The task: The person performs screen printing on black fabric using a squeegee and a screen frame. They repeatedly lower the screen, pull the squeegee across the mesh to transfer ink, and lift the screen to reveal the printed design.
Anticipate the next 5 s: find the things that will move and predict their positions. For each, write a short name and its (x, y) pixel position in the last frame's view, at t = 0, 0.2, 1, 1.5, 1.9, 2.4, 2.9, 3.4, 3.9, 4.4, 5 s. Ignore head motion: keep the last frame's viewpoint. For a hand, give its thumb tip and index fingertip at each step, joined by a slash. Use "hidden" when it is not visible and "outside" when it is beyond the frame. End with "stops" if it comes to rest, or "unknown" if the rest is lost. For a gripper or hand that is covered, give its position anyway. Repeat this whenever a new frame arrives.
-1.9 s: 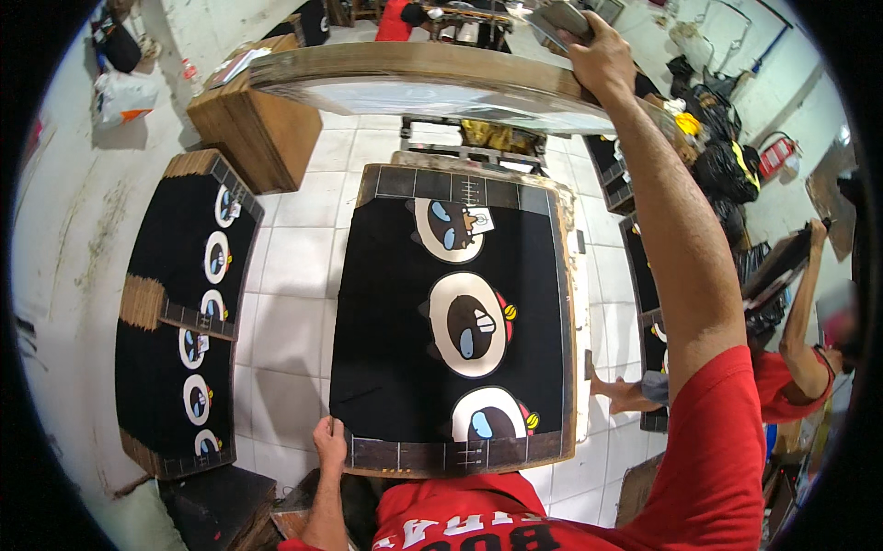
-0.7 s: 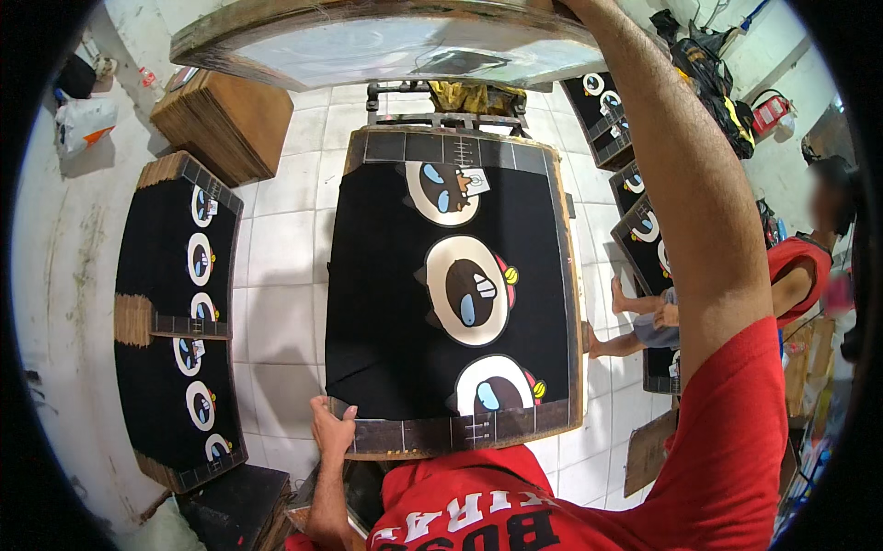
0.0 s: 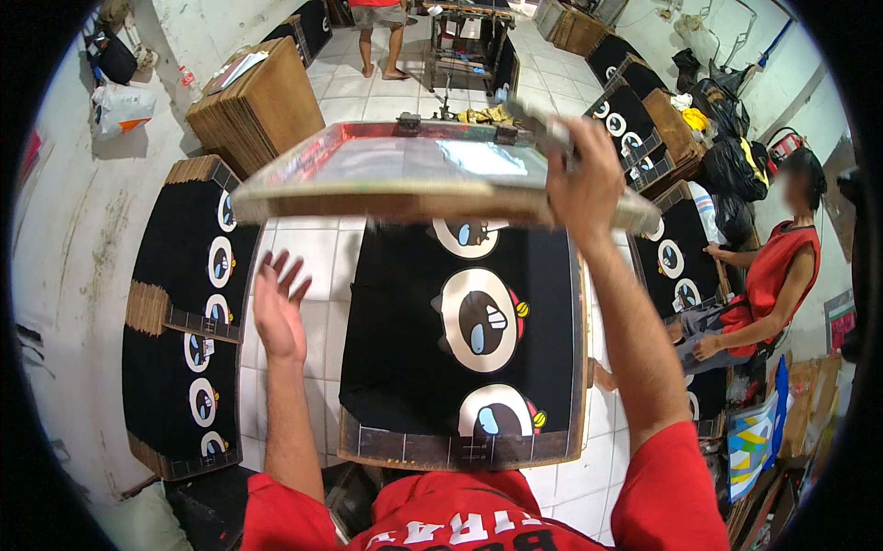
wooden screen printing frame: (435, 168) (434, 224) (427, 246) (425, 254) (426, 254) (429, 257) (429, 254) (427, 258) (428, 255) (426, 254) hidden
small squeegee: (541, 127) (504, 255) (462, 200) (459, 182) (473, 223) (469, 226) (476, 249) (454, 178) (475, 254) (479, 234) (456, 177)
left hand: (272, 280)/(277, 260) (271, 284)/(286, 274) (320, 340)/(298, 346) (321, 342)/(300, 348) stops
right hand: (556, 152)/(557, 122) (530, 269)/(520, 241) (471, 207)/(463, 199) (465, 192)/(460, 182) (481, 228)/(475, 217) (481, 229)/(474, 221) (489, 251)/(480, 242) (467, 187)/(457, 176) (489, 257)/(481, 248) (487, 244)/(481, 232) (462, 190)/(459, 173)

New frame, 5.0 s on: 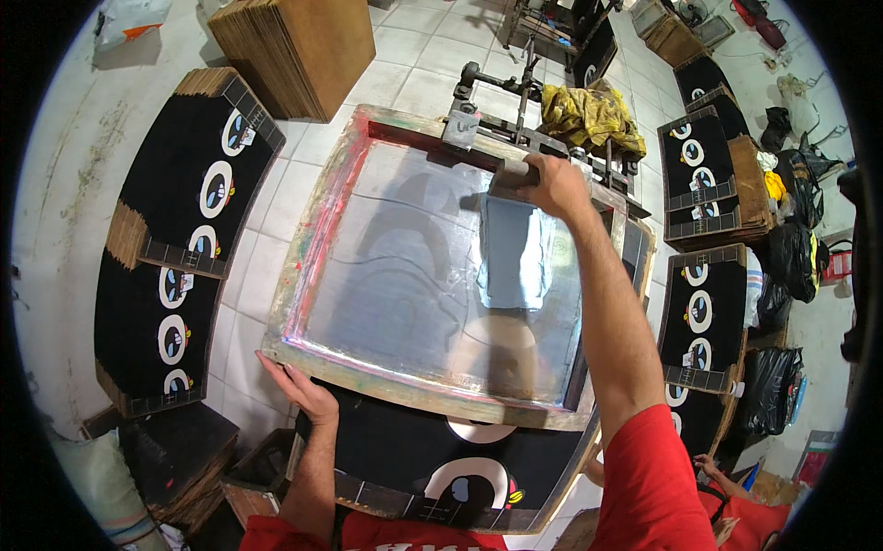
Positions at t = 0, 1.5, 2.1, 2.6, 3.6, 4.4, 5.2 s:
wooden screen printing frame: hidden hidden (575, 31) (586, 31) (572, 1) (591, 31) (591, 14)
board with black printed fabric: hidden hidden hidden (372, 298) (84, 351) (463, 357) (478, 364)

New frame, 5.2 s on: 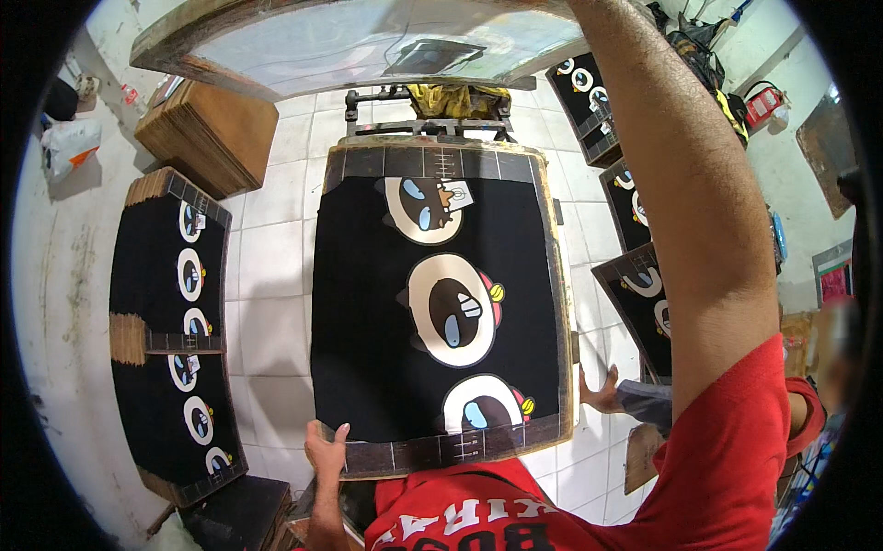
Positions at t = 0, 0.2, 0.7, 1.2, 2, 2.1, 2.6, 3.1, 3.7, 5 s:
wooden screen printing frame: (379, 39) (379, 38) (384, 52) (380, 232) (395, 239) stops
small squeegee: outside outside outside (502, 196) (474, 193) (469, 187) (398, 168) (414, 170) (424, 184) (433, 206)
board with black printed fabric: (441, 306) (441, 308) (438, 302) (414, 328) stops
left hand: (347, 427)/(322, 425) (346, 427)/(319, 423) (342, 409)/(313, 402) (242, 317)/(262, 308) (292, 347)/(277, 354) (293, 348)/(278, 355) (293, 351)/(278, 359) (294, 351)/(278, 361) (295, 354)/(280, 363) (294, 347)/(276, 356)
right hand: outside outside outside (500, 213)/(509, 191) (471, 195)/(487, 189) (464, 189)/(479, 184) (411, 174)/(399, 164) (427, 179)/(418, 166) (437, 190)/(426, 181) (447, 211)/(435, 199)

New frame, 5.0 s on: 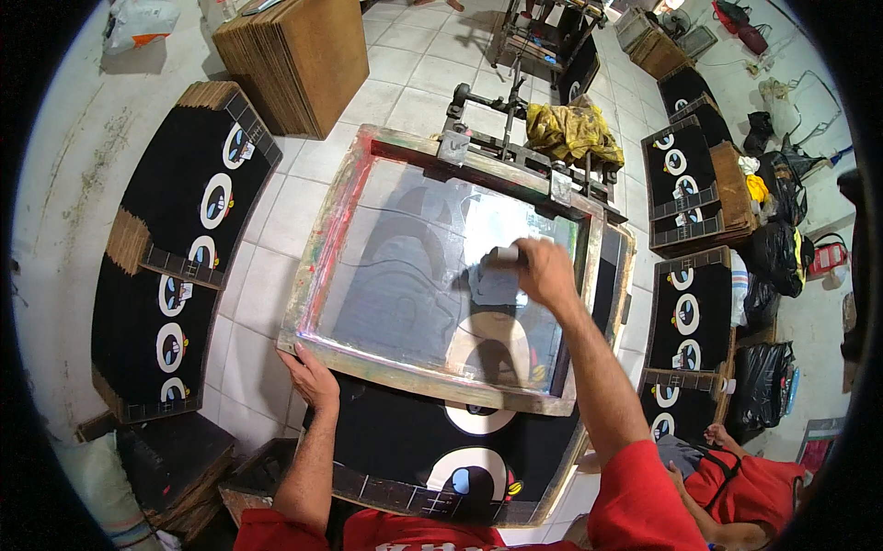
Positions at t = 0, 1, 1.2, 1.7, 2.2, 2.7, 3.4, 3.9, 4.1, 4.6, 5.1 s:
wooden screen printing frame: (446, 269) (445, 269) (444, 271) (441, 272) (446, 273) (517, 184) (561, 73) (565, 71) (558, 72) (525, 49) (563, 51)
small squeegee: (510, 255) (510, 280) (516, 282) (507, 183) (516, 318) (732, 142) (749, 54) (750, 48) (744, 48) (714, 24) (725, 31)
board with black printed fabric: hidden hidden hidden hidden hidden hidden (363, 300) (344, 343) (290, 362) (82, 421) (199, 434)
left hand: (298, 344)/(274, 341) (294, 351)/(269, 343) (294, 357)/(270, 345) (295, 358)/(269, 348) (292, 354)/(269, 340) (247, 309)/(251, 296) (347, 448)/(352, 448) (323, 436)/(324, 428) (274, 405)/(270, 401) unknown
right hand: (524, 267)/(516, 249) (522, 289)/(517, 274) (527, 292)/(523, 276) (514, 201)/(516, 178) (530, 346)/(527, 317) (731, 173)/(756, 151) (751, 56)/(765, 50) (755, 56)/(771, 51) (746, 53)/(764, 42) (724, 29)/(742, 15) (727, 48)/(743, 30)

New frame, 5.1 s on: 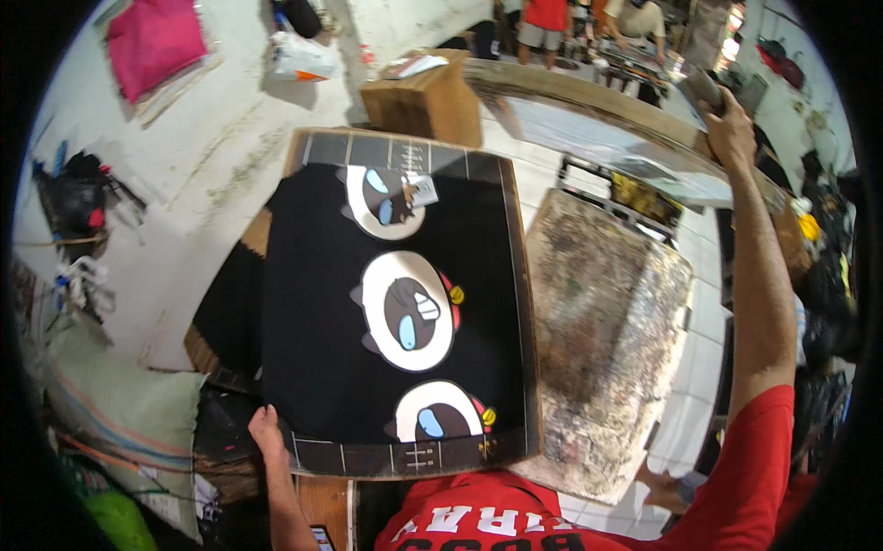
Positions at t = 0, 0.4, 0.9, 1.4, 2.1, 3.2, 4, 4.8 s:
wooden screen printing frame: (621, 127) (603, 141) (622, 134) (611, 130) (622, 153) (553, 285) (554, 285) (557, 279)
small squeegee: (702, 91) (698, 102) (699, 111) (697, 110) (695, 108) (597, 226) (597, 241) (596, 294)
board with black printed fabric: (400, 306) (536, 336) (576, 341) (581, 335) (570, 329) stops
left hand: (269, 404)/(274, 415) (392, 378)/(395, 382) (443, 392)/(425, 385) (441, 384)/(420, 369) (449, 338)/(425, 325) (441, 320)/(415, 320) stops
right hand: (703, 102)/(715, 84) (701, 112)/(713, 94) (702, 96)/(714, 88) (702, 83)/(715, 71) (702, 124)/(710, 105) (606, 237)/(603, 226) (605, 250)/(604, 238) (609, 304)/(603, 292)

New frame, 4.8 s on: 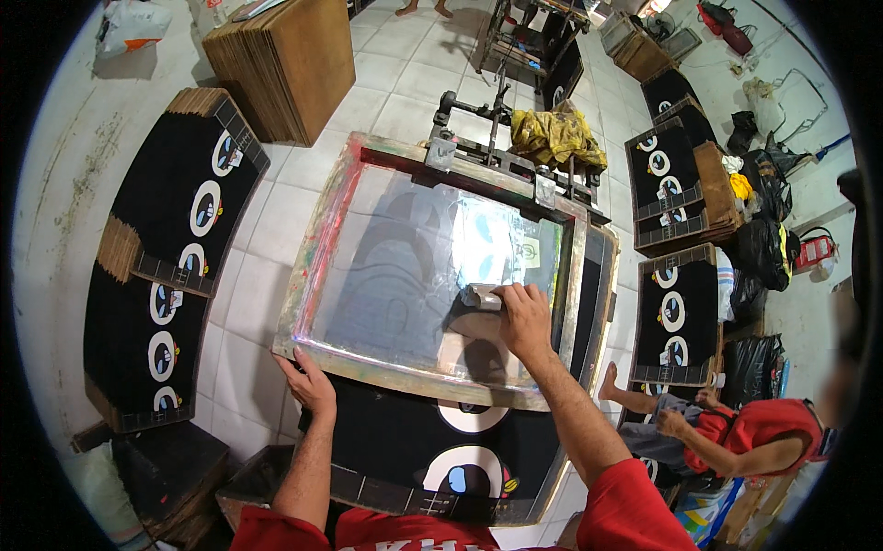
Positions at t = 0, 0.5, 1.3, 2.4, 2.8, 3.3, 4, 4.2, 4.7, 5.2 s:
wooden screen printing frame: (435, 269) (432, 274) (425, 272) (522, 57) (557, 73) (555, 68) (525, 58) (513, 53) (518, 39) (528, 73)
small squeegee: (490, 296) (500, 280) (493, 267) (732, 54) (761, 59) (731, 33) (690, 4) (681, 1) (703, 18) hidden
board with black printed fabric: hidden hidden hidden hidden (332, 375) (332, 352) (174, 355) (106, 346) (286, 360) (441, 357)
left hand: (297, 349)/(272, 346) (297, 365)/(266, 354) (302, 363)/(268, 352) (326, 441)/(327, 442) (355, 464)/(344, 455) (319, 449)/(312, 438) (77, 410)/(82, 417) unknown
right hand: (508, 308)/(499, 294) (510, 291)/(507, 275) (511, 281)/(502, 260) (733, 67)/(750, 58) (761, 77)/(773, 67) (766, 78)/(775, 68) (696, 9)/outside (694, 10)/outside (698, 25)/(715, 16) (715, 32)/(732, 29)

